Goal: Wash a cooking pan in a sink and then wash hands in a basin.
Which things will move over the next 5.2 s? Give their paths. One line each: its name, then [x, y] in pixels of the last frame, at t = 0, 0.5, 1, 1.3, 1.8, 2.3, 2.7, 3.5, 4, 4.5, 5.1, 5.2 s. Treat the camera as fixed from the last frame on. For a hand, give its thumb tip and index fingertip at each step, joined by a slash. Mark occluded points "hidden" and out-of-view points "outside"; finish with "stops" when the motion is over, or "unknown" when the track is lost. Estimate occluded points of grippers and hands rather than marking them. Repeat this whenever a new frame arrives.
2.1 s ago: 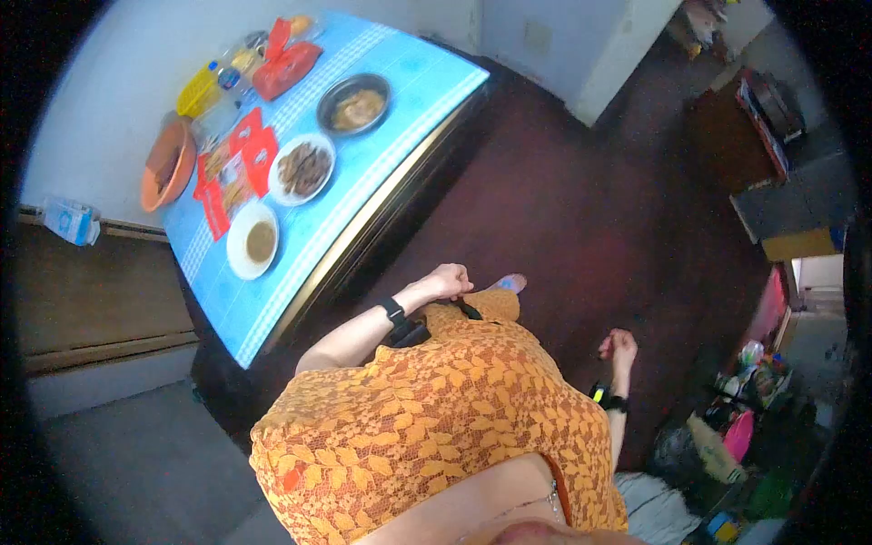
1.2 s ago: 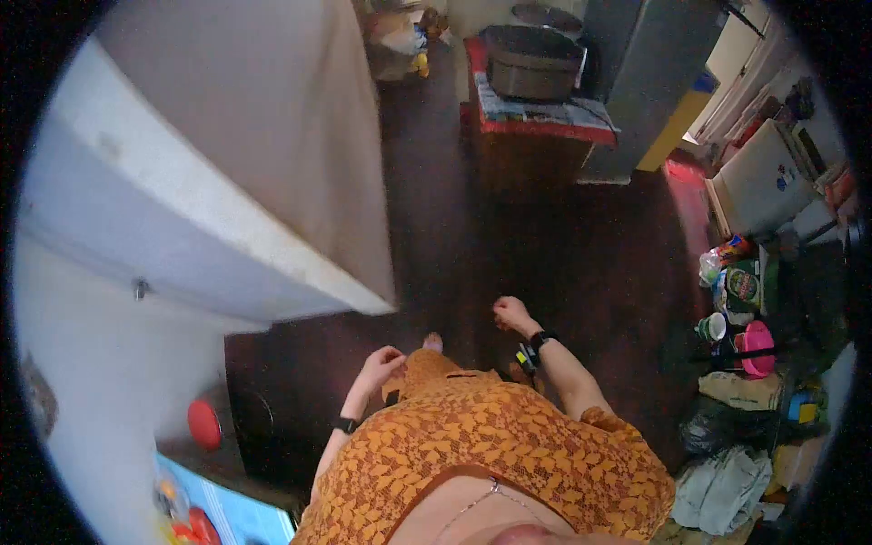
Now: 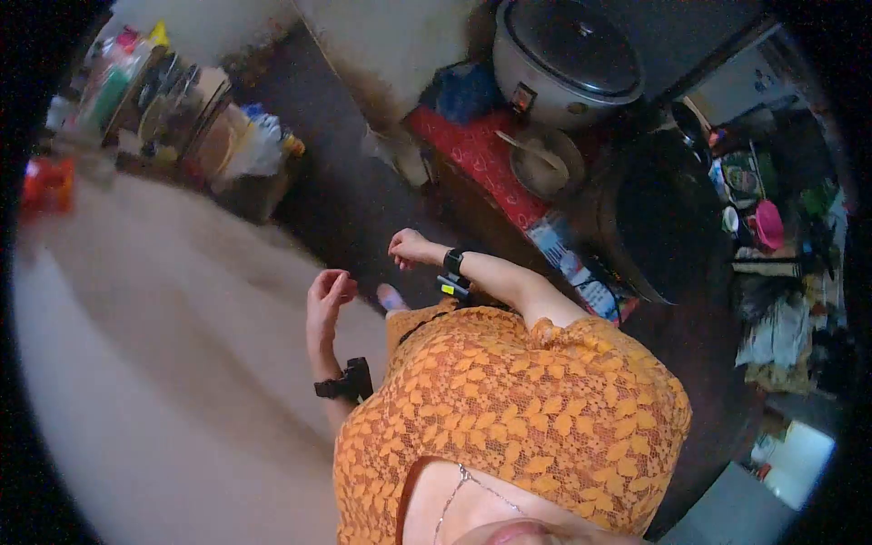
left hand: [342, 273]/[346, 274] [235, 113]/[239, 118] [250, 51]/[253, 56] [267, 18]/[269, 22] outside outside outside outside outside outside outside outside
right hand: [393, 251]/[391, 255] [288, 135]/[289, 139] [325, 56]/[325, 57] [323, 24]/[321, 26] outside outside outside outside outside outside outside outside

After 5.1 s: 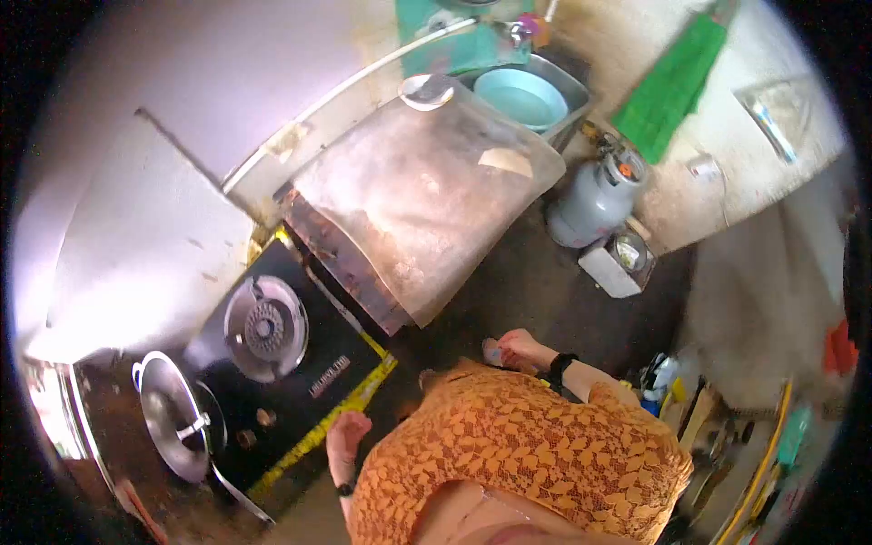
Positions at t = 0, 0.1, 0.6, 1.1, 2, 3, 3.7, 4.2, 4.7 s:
steel wok with long handle: [173, 413] [173, 413] [173, 413] [175, 423] [179, 369] [345, 164] [415, 131] [457, 126] [467, 115]
metal spatula: [188, 429] [188, 429] [188, 429] [186, 441] [391, 189] [438, 155] [473, 83] stops
left hand: [344, 413]/[353, 414] [338, 417]/[345, 420] [266, 531]/[271, 513] [233, 480]/[233, 482] [253, 478]/[254, 465] [503, 253]/[496, 259] [545, 140]/[538, 145] [612, 120]/[597, 119] [620, 111]/[611, 116]
right hand: [499, 343]/[498, 348] [493, 329]/[491, 333] [308, 350]/[309, 352] [208, 431]/[190, 421] [439, 227]/[443, 218] [475, 165]/[471, 153] [574, 115]/[572, 113] [504, 66]/[499, 66] [440, 73]/[428, 64]

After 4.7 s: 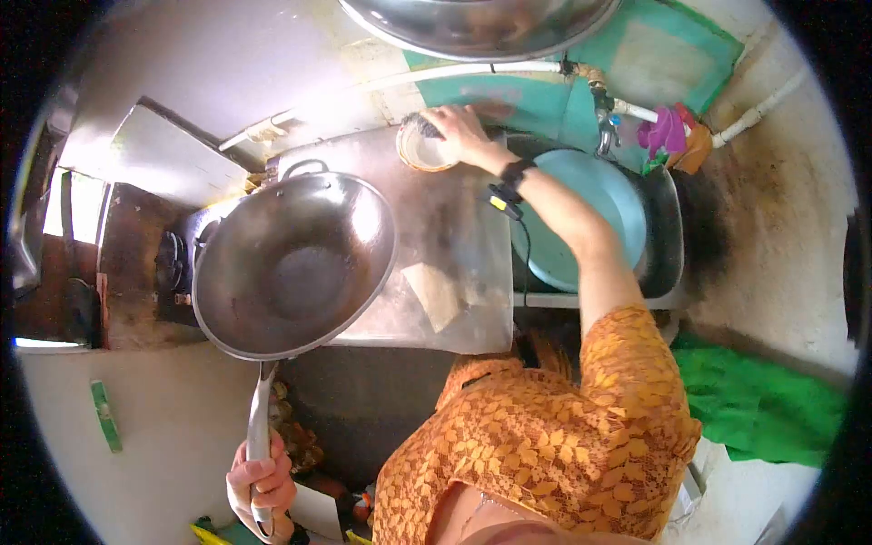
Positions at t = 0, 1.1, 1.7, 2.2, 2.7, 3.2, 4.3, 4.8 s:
steel wok with long handle: [294, 266] [618, 186] [638, 204] [621, 197] [620, 194] [631, 197] [616, 205] [610, 191]
steel wool scrubber: [428, 128] [595, 202] [571, 214] [567, 191] hidden hidden [591, 284] [575, 222]
left hand: [264, 460]/[270, 449] [577, 256]/[565, 251] [597, 253]/[589, 264] [575, 251]/[567, 260] [571, 245]/[566, 255] [579, 243]/[567, 246] [554, 262]/[545, 265] [554, 250]/[546, 256]
right hand: [437, 133]/[425, 114] [600, 214]/[595, 195] [579, 226]/[574, 201] [580, 202]/[567, 189] [597, 238]/[585, 232] [611, 264]/[595, 254] [603, 282]/[588, 276] [562, 269]/[537, 243]

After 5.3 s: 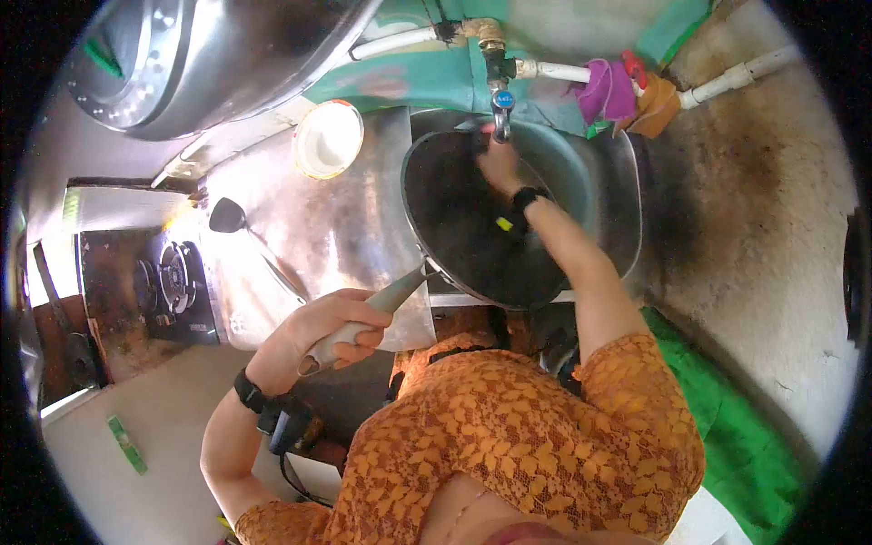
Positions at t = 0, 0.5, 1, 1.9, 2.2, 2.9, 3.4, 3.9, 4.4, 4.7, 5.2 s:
steel wok with long handle: [480, 219] [475, 226] [465, 233] [497, 227] [488, 229] [470, 226] [469, 226] [463, 222] [479, 222] stops
steel wool scrubber: [481, 140] [454, 154] [500, 160] [503, 181] [485, 170] [444, 148] [415, 178] [441, 142] [495, 154] [497, 157] [498, 293]
left hand: [385, 316]/[381, 318] [386, 320]/[380, 317] [375, 363]/[375, 359] [401, 338]/[399, 334] [402, 338]/[397, 336] [393, 338]/[392, 333] [384, 334]/[388, 328] [379, 331]/[379, 328] [391, 335]/[393, 331] stops
right hand: [484, 156]/[487, 137] [441, 159]/[451, 136] [502, 176]/[504, 133] [496, 209]/[496, 177] [516, 234]/[511, 208] [440, 152]/[452, 142] [426, 182]/[408, 162] [442, 150]/[433, 133] [490, 156]/[495, 138] [493, 164]/[495, 143] [515, 298]/[480, 292]

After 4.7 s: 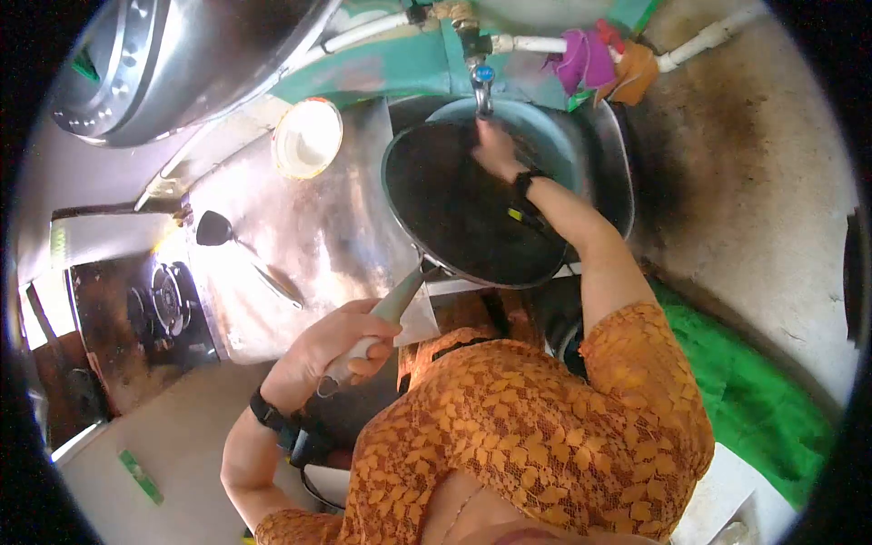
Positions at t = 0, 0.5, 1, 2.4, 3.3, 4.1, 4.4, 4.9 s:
steel wool scrubber: [480, 139] [497, 272] [464, 149] [428, 219] [443, 170] [462, 213] [469, 252] [460, 233]
right hand: [477, 146]/[477, 125] [515, 275]/[479, 272] [468, 158]/[461, 147] [438, 227]/[419, 214] [451, 176]/[435, 156] [477, 225]/[460, 209] [487, 263]/[464, 248] [470, 244]/[456, 229]

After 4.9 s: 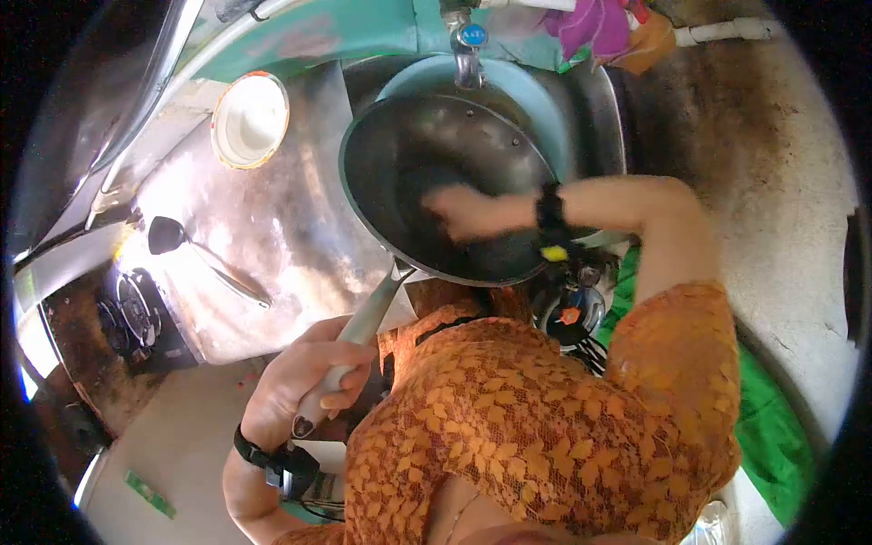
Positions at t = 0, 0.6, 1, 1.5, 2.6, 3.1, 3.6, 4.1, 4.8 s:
steel wok with long handle: [448, 188] [450, 188] [455, 186] [490, 186] [471, 196] [463, 182] [458, 180] [458, 197] [442, 202]
steel wool scrubber: [435, 214] [399, 195] [398, 161] [443, 113] hidden hidden hidden hidden hidden
left hand: [365, 353]/[369, 351] [365, 349]/[368, 346] [367, 347]/[370, 345] [409, 369]/[406, 360] [399, 367]/[393, 358] [392, 360]/[388, 354] [390, 362]/[388, 352] [391, 371]/[387, 363] [395, 409]/[376, 373]
right hand: [446, 226]/[429, 210] [412, 202]/[392, 190] [407, 169]/[391, 155] [454, 136]/[437, 109] [522, 220]/[493, 208] [460, 273]/[422, 240] [404, 215]/[364, 180] [465, 125]/[449, 86] [487, 145]/[473, 125]

